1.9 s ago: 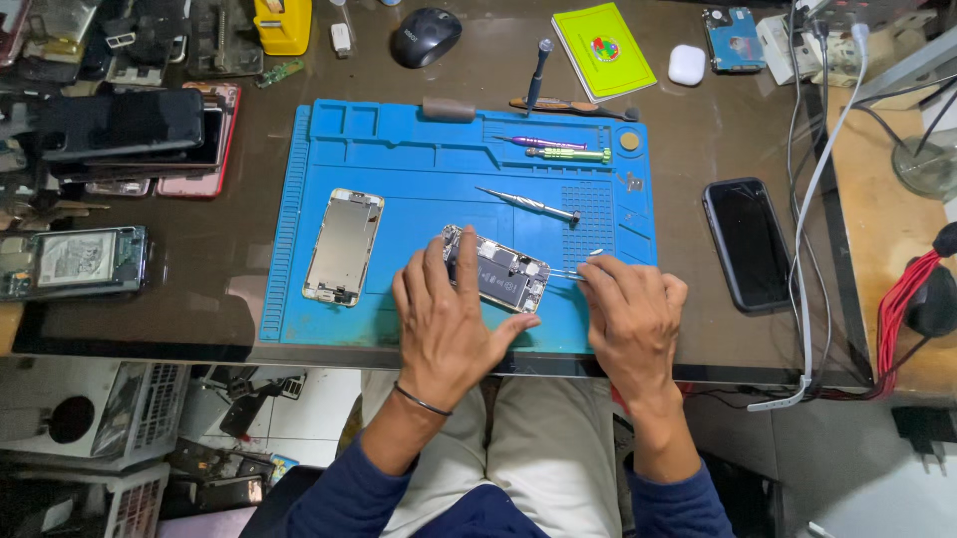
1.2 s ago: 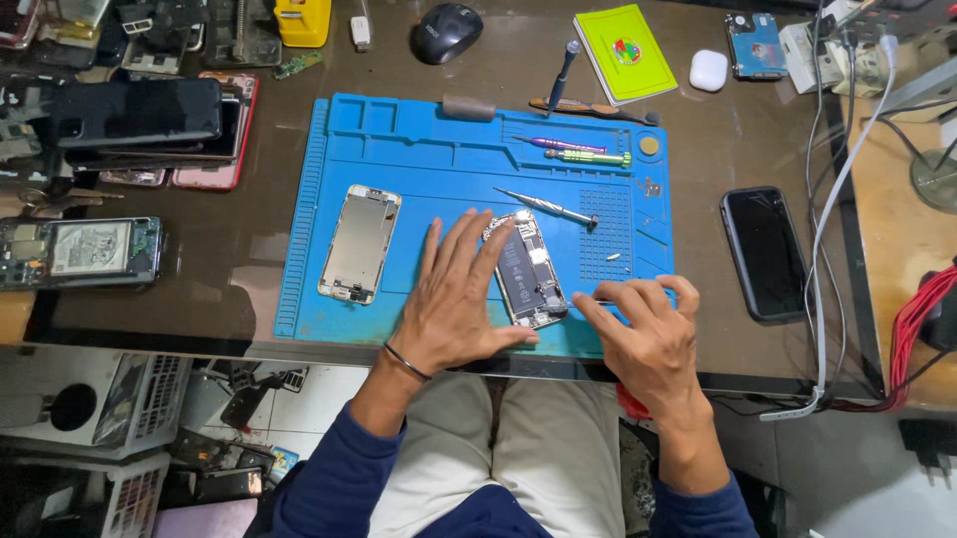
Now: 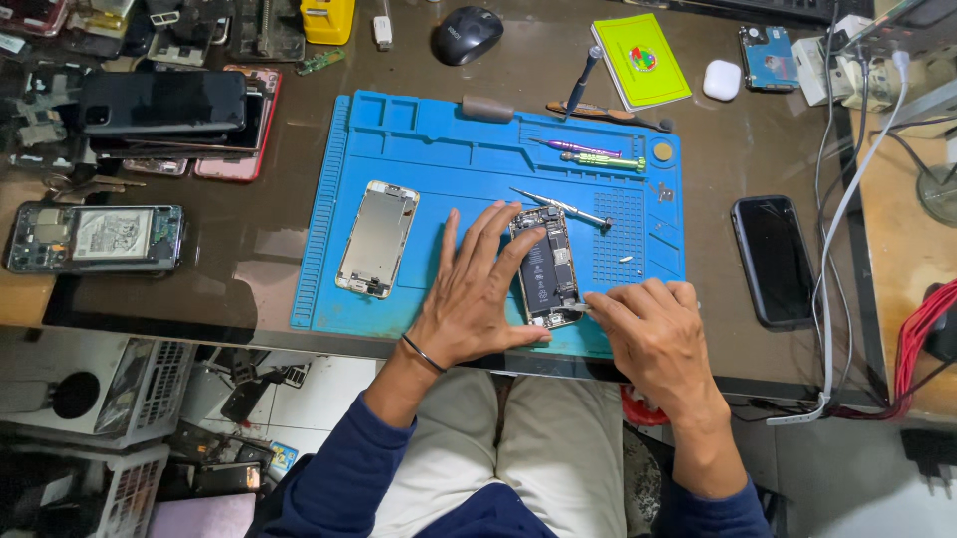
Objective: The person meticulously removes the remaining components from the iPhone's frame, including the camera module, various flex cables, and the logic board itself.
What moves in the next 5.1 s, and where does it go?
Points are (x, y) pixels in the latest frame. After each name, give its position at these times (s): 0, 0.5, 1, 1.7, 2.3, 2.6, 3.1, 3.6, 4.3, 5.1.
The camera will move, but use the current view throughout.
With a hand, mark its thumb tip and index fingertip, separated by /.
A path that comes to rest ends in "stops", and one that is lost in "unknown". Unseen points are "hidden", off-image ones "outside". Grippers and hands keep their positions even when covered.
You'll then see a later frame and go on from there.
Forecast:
right hand: (597, 304)/(590, 303) (591, 303)/(587, 306) (598, 304)/(588, 308) (591, 305)/(588, 310) (613, 303)/(589, 308) (607, 305)/(592, 311) (622, 301)/(588, 307) (605, 307)/(587, 309) (604, 310)/(584, 306) (613, 306)/(588, 309)

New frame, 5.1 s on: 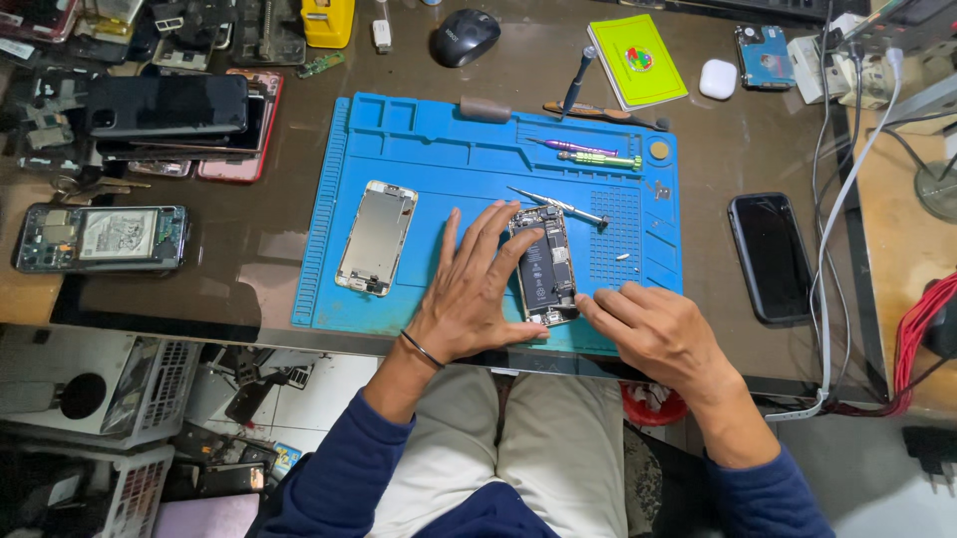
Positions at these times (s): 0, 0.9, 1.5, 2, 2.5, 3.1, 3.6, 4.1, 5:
right hand: (609, 301)/(584, 305) (610, 297)/(585, 301) (611, 299)/(579, 297) (611, 294)/(587, 301) (592, 304)/(592, 305) (587, 310)/(582, 308) (581, 318)/(575, 307) (588, 304)/(576, 304) (583, 300)/(585, 306)

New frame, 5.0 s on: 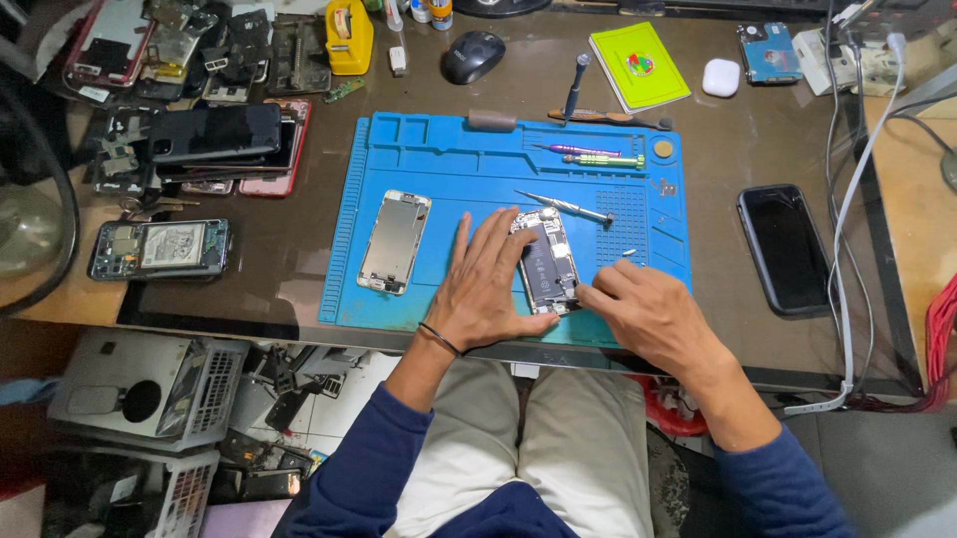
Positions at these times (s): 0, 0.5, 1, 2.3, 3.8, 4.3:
opened iPhone frame with battery: (546, 262) (542, 257) (534, 241) stops
metal tweezers: (577, 299) (576, 291) (574, 275) (581, 275) (577, 272) (587, 266)
left hand: (556, 319)/(537, 238) (555, 314)/(532, 229) (552, 299)/(519, 212) (546, 298)/(522, 217) (546, 300)/(537, 229) (547, 301)/(538, 230)
right hand: (587, 293)/(590, 299) (592, 286)/(593, 289) (588, 269)/(587, 272) (578, 279)/(580, 272) (575, 270)/(586, 279) (589, 265)/(594, 265)

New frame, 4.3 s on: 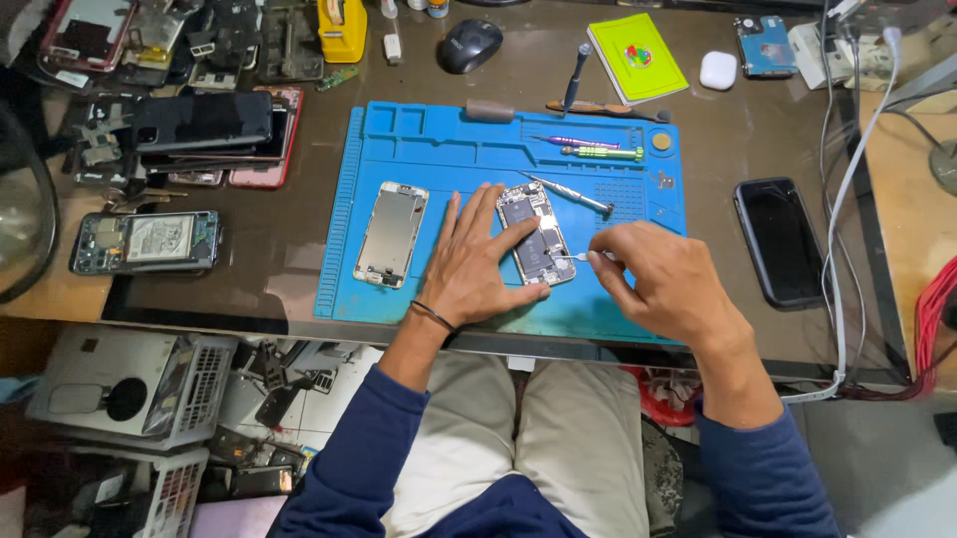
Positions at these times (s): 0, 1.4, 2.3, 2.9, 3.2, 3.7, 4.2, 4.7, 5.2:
metal tweezers: (589, 257) (569, 267) (571, 267) (581, 268) (569, 266) (570, 266) (573, 267) stops
right hand: (592, 256)/(596, 257) (576, 265)/(581, 271) (576, 262)/(576, 263) (577, 270)/(579, 265) (574, 262)/(587, 268) (575, 259)/(584, 268) (574, 258)/(584, 264) (577, 259)/(582, 263) (574, 277)/(575, 261)

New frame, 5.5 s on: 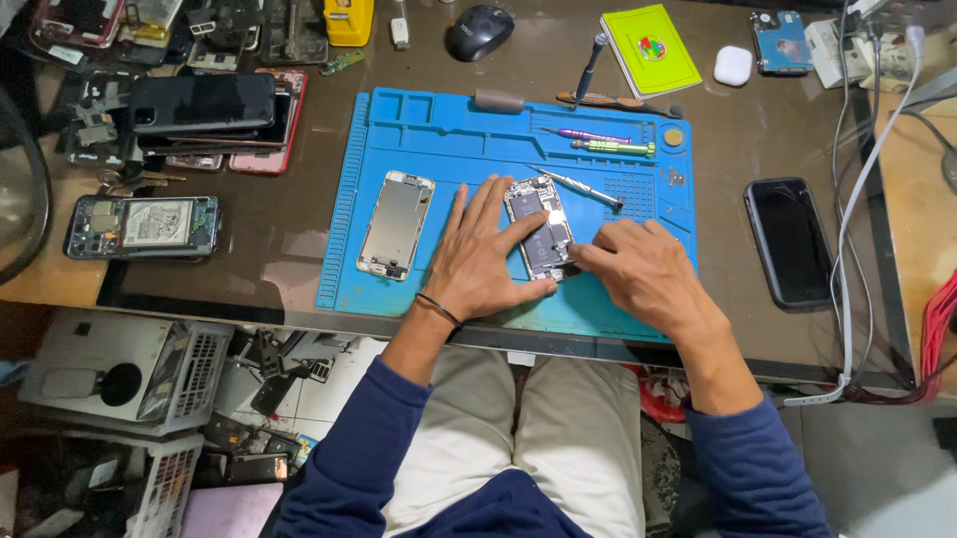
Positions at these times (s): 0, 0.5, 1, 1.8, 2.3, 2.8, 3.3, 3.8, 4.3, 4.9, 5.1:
metal tweezers: (576, 263) (577, 267) (578, 265) (586, 266) (599, 271) (579, 261) (581, 263) (586, 262) (598, 269) (591, 270) (578, 261)
right hand: (582, 256)/(589, 262) (582, 257)/(590, 252) (584, 257)/(603, 267) (585, 258)/(598, 271) (585, 269)/(597, 278) (577, 255)/(599, 264) (580, 262)/(598, 266) (582, 254)/(613, 278) (589, 260)/(625, 286) (586, 275)/(586, 270) (582, 260)/(599, 265)

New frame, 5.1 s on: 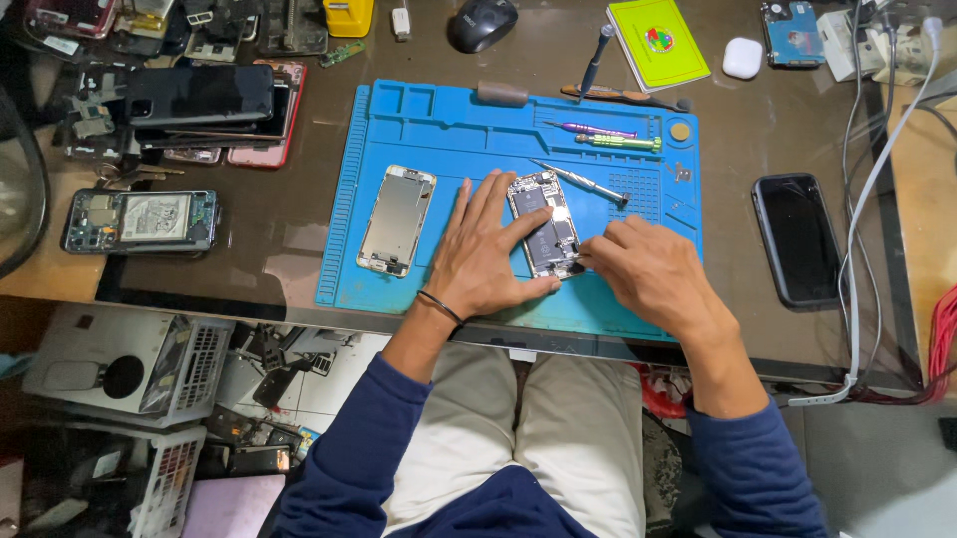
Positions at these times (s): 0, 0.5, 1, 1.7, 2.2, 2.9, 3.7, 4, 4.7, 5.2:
metal tweezers: (582, 259) (592, 262) (580, 262) (588, 260) (599, 278) (584, 258) (589, 260) (606, 268) (622, 293) (585, 262)
right hand: (585, 258)/(602, 262) (587, 269)/(600, 258) (585, 251)/(605, 260) (588, 253)/(606, 273) (594, 268)/(607, 289) (589, 254)/(598, 259) (588, 257)/(603, 255) (592, 273)/(604, 271) (605, 299)/(615, 303) (589, 261)/(596, 264)

